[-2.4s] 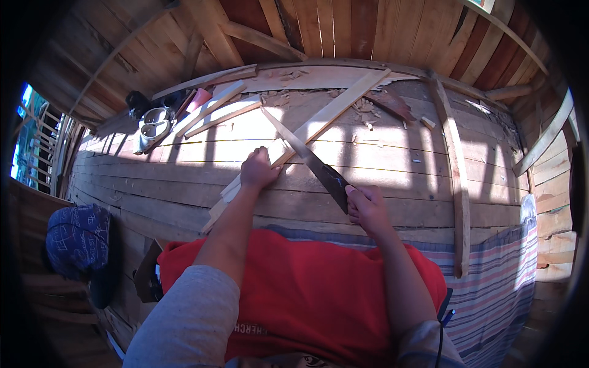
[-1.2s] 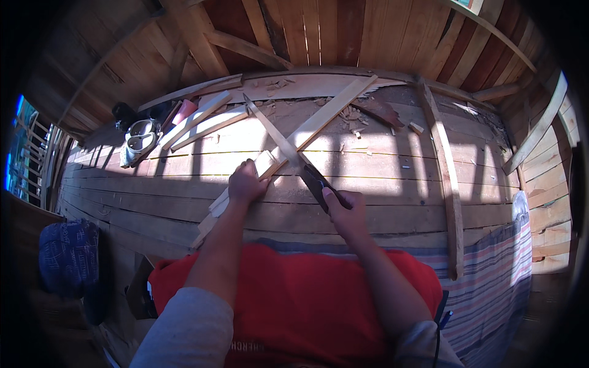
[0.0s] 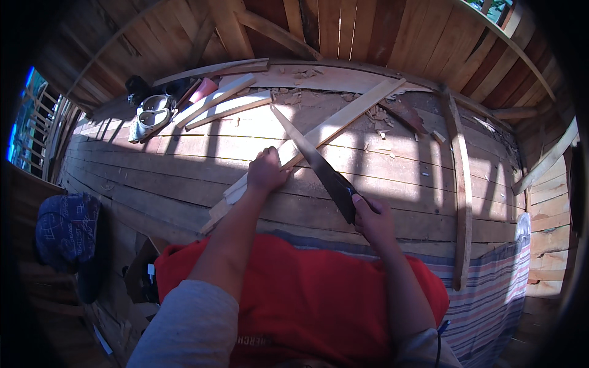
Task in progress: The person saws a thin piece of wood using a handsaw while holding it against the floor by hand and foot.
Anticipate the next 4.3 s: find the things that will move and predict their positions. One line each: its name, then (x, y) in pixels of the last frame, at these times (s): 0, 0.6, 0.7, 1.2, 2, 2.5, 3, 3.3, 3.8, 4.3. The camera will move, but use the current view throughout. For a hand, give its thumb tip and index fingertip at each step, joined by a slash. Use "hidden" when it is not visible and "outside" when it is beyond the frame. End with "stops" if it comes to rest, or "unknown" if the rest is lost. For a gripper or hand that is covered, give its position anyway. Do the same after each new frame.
handsaw with dark handle: (324, 171) (319, 166) (320, 167) (314, 170) (313, 157) (316, 168) (317, 173) (330, 177) (316, 166) (329, 175)
right hand: (353, 194)/(353, 218) (350, 193)/(353, 216) (348, 195)/(353, 215) (343, 200)/(348, 223) (328, 181)/(336, 201) (339, 203)/(344, 218) (338, 212)/(345, 221) (361, 212)/(367, 225) (337, 209)/(348, 221) (353, 210)/(362, 221)

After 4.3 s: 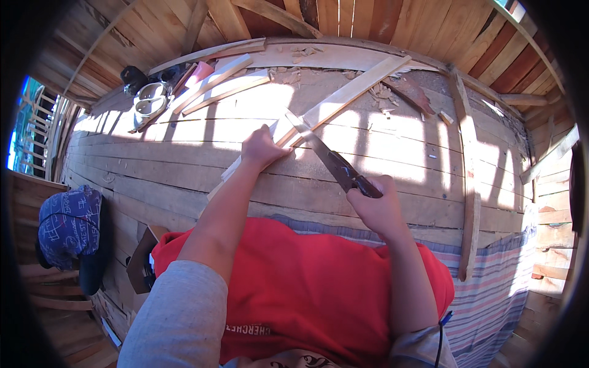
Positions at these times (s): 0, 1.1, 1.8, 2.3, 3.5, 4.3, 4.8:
handsaw with dark handle: (327, 156) (336, 164) (327, 159) (322, 157) (333, 162) (326, 155) (322, 150)
right hand: (353, 193)/(363, 205) (369, 206)/(375, 215) (360, 201)/(365, 209) (350, 199)/(360, 210) (372, 207)/(379, 217) (364, 195)/(369, 202) (355, 197)/(366, 206)

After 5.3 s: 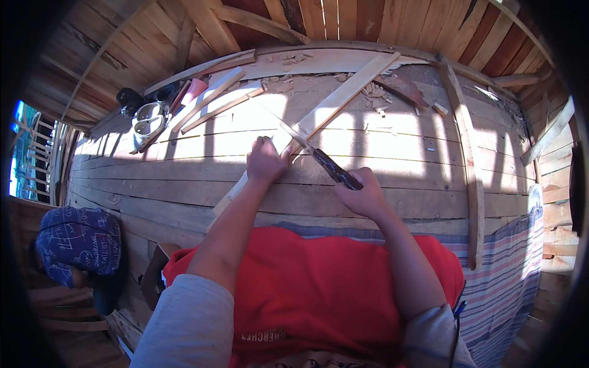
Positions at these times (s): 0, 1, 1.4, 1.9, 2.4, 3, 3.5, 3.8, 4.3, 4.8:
handsaw with dark handle: (307, 146) (308, 142) (337, 170) (325, 158) (309, 144) (309, 145) (317, 155) (325, 164) (318, 153) (325, 152)
right hand: (339, 188)/(353, 195) (335, 178)/(348, 188) (376, 212)/(385, 222) (353, 195)/(362, 204) (333, 183)/(344, 190) (333, 184)/(346, 192) (346, 194)/(358, 204) (357, 205)/(368, 214) (344, 185)/(357, 194) (358, 179)/(369, 187)

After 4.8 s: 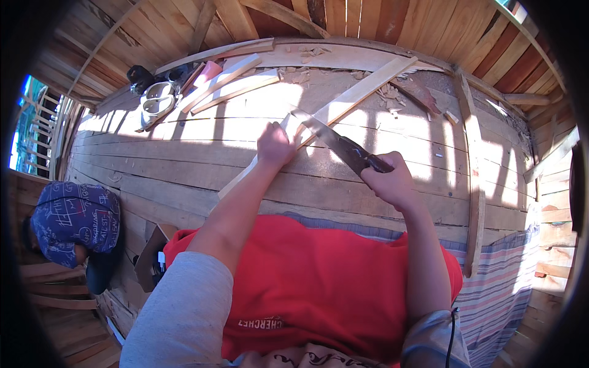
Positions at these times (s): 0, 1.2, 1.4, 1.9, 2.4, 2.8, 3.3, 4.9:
handsaw with dark handle: (339, 145) (355, 157) (349, 154) (337, 150) (339, 148) (343, 156) (332, 147) (355, 174)
right hand: (369, 175)/(378, 184) (386, 185)/(391, 192) (372, 183)/(381, 190) (364, 184)/(374, 192) (364, 180)/(373, 187) (373, 191)/(384, 200) (366, 188)/(375, 197) (382, 223)/(394, 232)

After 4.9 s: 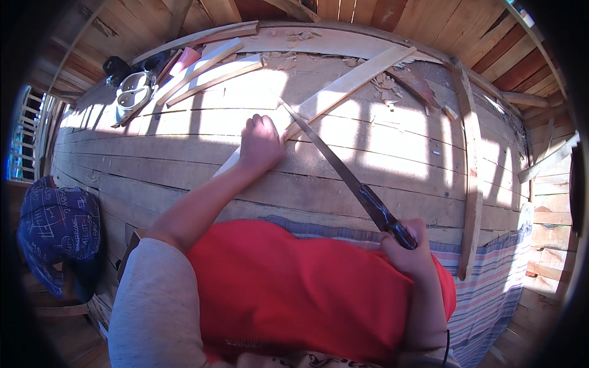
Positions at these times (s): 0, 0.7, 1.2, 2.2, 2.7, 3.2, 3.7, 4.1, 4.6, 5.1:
handsaw with dark handle: (345, 175) (327, 154) (328, 167) (318, 152) (329, 140) (332, 150) (313, 141) (322, 147) (318, 139) (315, 152)
long thin pale wood strip: (311, 108) (312, 106) (311, 109) (313, 106) (322, 102) (318, 102) (316, 102) (317, 105) (317, 106) (308, 104)
left hand: (283, 135)/(266, 128) (282, 138)/(267, 128) (298, 152)/(280, 126) (286, 139)/(268, 129) (290, 135)/(272, 125) (287, 139)/(267, 127) (287, 137)/(267, 126) (291, 140)/(271, 127) (290, 139)/(271, 126) (282, 139)/(262, 127)
right hand: (376, 231)/(389, 240) (353, 195)/(367, 205) (354, 228)/(365, 237) (341, 208)/(356, 218) (369, 175)/(373, 182) (363, 193)/(368, 201) (336, 195)/(350, 204) (343, 193)/(355, 203) (338, 184)/(350, 194) (333, 210)/(348, 220)

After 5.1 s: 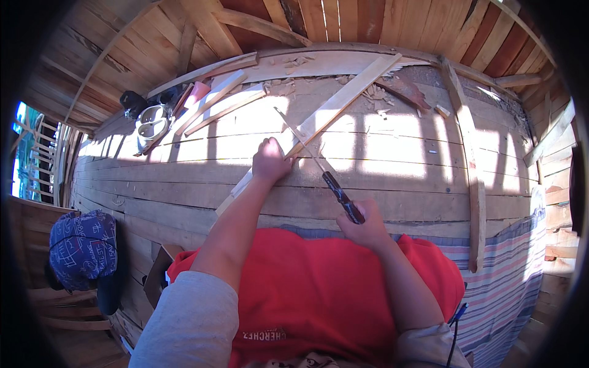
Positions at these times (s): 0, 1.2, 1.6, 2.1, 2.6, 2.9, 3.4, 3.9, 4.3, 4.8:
handsaw with dark handle: (319, 166) (322, 171) (326, 173) (326, 167) (315, 151) (326, 164) (315, 150) (318, 158) (318, 159) (328, 171)
left hand: (293, 157)/(275, 148) (294, 157)/(275, 148) (293, 155)/(275, 147) (295, 154)/(277, 145) (297, 153)/(278, 143) (296, 157)/(278, 148) (297, 155)/(278, 148) (291, 155)/(275, 149) (291, 156)/(276, 147) (298, 147)/(280, 141)
right hand: (340, 215)/(354, 223) (345, 215)/(358, 224) (348, 219)/(360, 229) (349, 216)/(361, 225) (339, 195)/(352, 203) (347, 210)/(361, 219) (342, 195)/(354, 204) (338, 200)/(352, 208) (339, 202)/(351, 210) (349, 217)/(363, 227)

